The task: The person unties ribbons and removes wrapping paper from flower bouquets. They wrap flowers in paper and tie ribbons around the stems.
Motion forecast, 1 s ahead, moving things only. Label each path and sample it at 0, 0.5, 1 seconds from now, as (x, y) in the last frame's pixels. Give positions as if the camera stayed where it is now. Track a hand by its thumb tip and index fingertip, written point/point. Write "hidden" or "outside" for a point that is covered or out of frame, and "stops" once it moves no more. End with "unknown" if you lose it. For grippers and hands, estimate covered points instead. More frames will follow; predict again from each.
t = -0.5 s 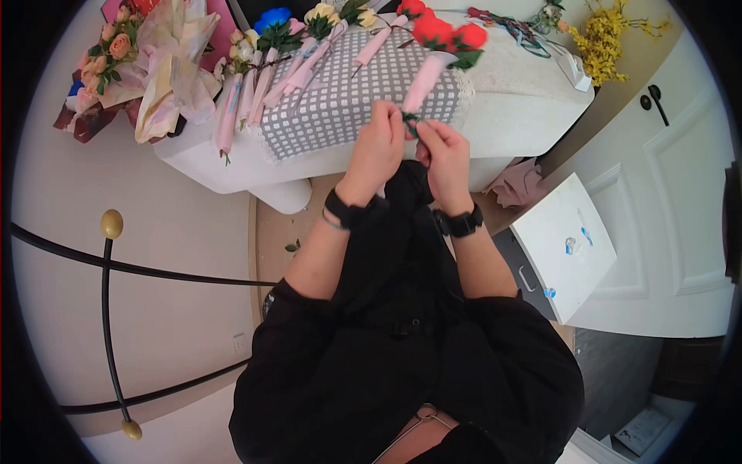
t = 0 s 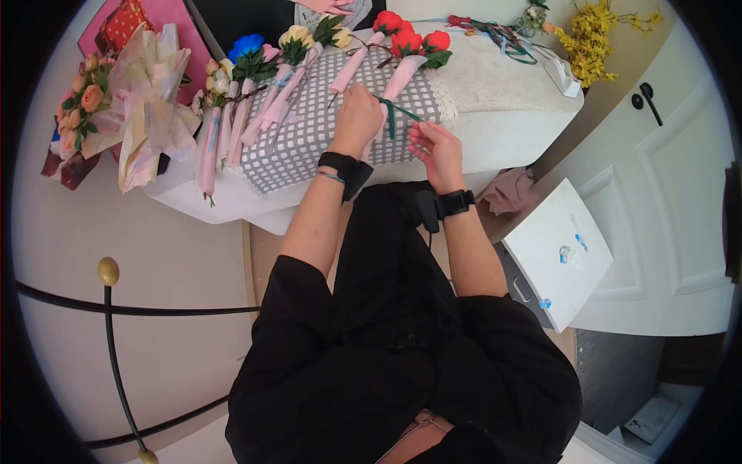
left hand: (372, 92)/(365, 92) (383, 105)/(382, 101) (377, 96)/(373, 99)

